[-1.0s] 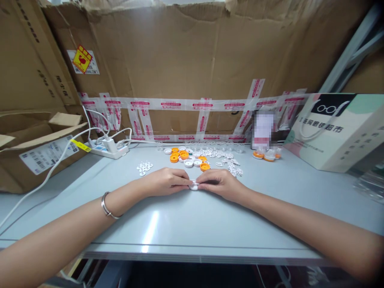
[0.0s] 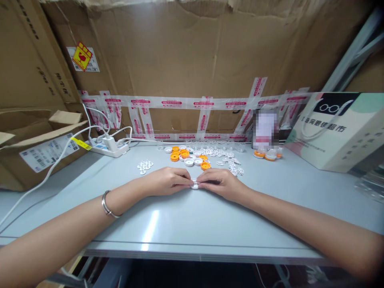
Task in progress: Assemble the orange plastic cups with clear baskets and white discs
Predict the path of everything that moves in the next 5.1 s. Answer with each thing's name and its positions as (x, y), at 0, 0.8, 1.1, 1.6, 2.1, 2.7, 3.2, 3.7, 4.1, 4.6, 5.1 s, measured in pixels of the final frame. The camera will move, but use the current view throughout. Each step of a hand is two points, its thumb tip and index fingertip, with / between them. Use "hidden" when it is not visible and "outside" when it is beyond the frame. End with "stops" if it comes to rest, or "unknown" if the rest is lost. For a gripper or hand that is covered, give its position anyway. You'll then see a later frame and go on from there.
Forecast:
tiny white disc: hidden hidden hidden hidden hidden hidden hidden (178, 174) (192, 182) (191, 182) (192, 185)
left hand: (188, 186)/(196, 188) (188, 187)/(195, 188) (188, 188)/(195, 189) (183, 175)/(188, 177) (173, 179)/(175, 180) (172, 179)/(174, 181) (171, 181)/(174, 180) (170, 177)/(175, 179) (189, 182)/(191, 185) (187, 182)/(191, 185) (184, 186)/(192, 189)

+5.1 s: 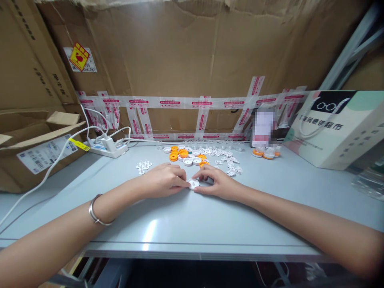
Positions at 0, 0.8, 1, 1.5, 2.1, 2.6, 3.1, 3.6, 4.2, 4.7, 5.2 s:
tiny white disc: (180, 176) (180, 176) (180, 176) (180, 176) (197, 173) (201, 181) (198, 184) (198, 183) (196, 184) hidden hidden
left hand: (183, 186)/(190, 189) (174, 176)/(177, 175) (177, 177)/(182, 175) (176, 177)/(182, 178) (194, 176)/(197, 171) (193, 187)/(194, 174) (194, 190)/(194, 182) (194, 190)/(193, 182) (194, 190)/(193, 182) (192, 192)/(194, 181) (194, 180)/(195, 170)
right hand: (195, 190)/(192, 181) (195, 191)/(193, 181) (194, 191)/(193, 180) (195, 192)/(193, 179) (203, 177)/(198, 172) (205, 181)/(200, 183) (203, 185)/(199, 188) (204, 184)/(198, 185) (202, 189)/(196, 188) (213, 161)/(211, 160) (209, 158)/(208, 159)

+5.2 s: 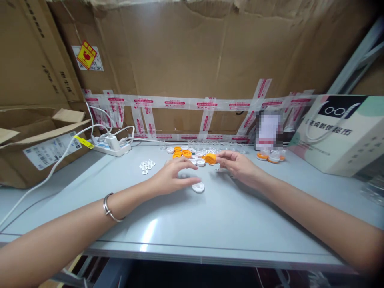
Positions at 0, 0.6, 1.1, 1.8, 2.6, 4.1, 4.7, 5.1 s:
orange plastic cup: (211, 159) (204, 170) (199, 178) (198, 182) (198, 183) stops
left hand: (199, 182)/(200, 172) (197, 196)/(195, 176) (200, 193)/(196, 181) (200, 192)/(197, 181) (197, 191)/(195, 182) (200, 185)/(200, 181) (198, 187)/(201, 179) (199, 189)/(202, 179)
right hand: (214, 160)/(213, 161) (209, 170)/(204, 166) (202, 177)/(197, 181) (202, 185)/(195, 180) (201, 188)/(196, 184) (201, 190)/(202, 174) (203, 192)/(200, 173) (204, 193)/(200, 176)

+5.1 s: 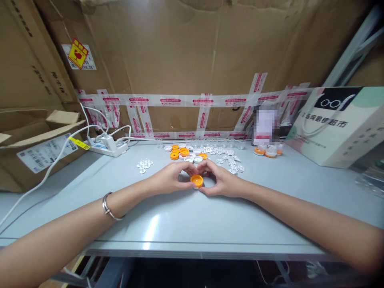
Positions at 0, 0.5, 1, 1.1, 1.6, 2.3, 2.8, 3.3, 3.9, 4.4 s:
small white plastic wheel: hidden hidden hidden hidden (185, 161) (195, 167) (188, 162) stops
left hand: (196, 186)/(199, 176) (166, 159)/(167, 161) (165, 160)/(163, 162) (166, 160)/(164, 162) (185, 164)/(188, 158) (193, 171)/(198, 166) (185, 165)/(191, 160) stops
right hand: (201, 190)/(197, 172) (206, 169)/(204, 167) (224, 163)/(223, 161) (221, 166)/(219, 163) (209, 161)/(208, 163) (216, 149)/(215, 153) (227, 153)/(225, 153) (234, 159)/(231, 156) (230, 163)/(232, 161) (224, 157)/(223, 157)

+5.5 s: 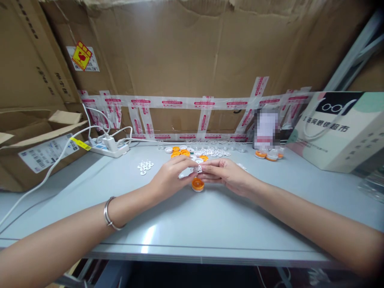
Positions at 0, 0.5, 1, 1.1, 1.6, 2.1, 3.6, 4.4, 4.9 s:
small white perforated plate: hidden hidden hidden hidden hidden hidden (228, 161) (202, 172) (200, 167)
left hand: (196, 173)/(201, 168) (197, 172)/(201, 167) (196, 172)/(199, 168) (196, 172)/(200, 167) (199, 176)/(200, 172) (197, 175)/(200, 170) (190, 170)/(194, 164) (198, 175)/(203, 171) (196, 172)/(202, 165)
right hand: (200, 168)/(196, 168) (201, 168)/(195, 168) (200, 168)/(195, 169) (200, 168)/(195, 170) (199, 172)/(197, 171) (197, 172)/(198, 167) (228, 161)/(230, 162) (202, 169)/(199, 170) (202, 167)/(198, 162)

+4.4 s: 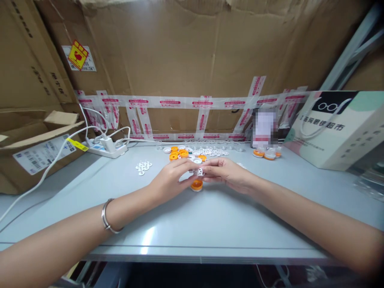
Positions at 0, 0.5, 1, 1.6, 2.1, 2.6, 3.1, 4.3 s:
left hand: (196, 175)/(201, 170) (194, 171)/(201, 165) (194, 168)/(195, 166) (196, 169)/(199, 165) (195, 174)/(199, 168) (195, 175)/(196, 173) (196, 177)/(194, 178) (198, 197)/(195, 177)
right hand: (200, 169)/(197, 170) (201, 167)/(197, 162) (199, 167)/(201, 171) (201, 165)/(200, 166) (201, 167)/(200, 164) (201, 168)/(198, 168) (198, 171)/(196, 170) (200, 172)/(195, 166)

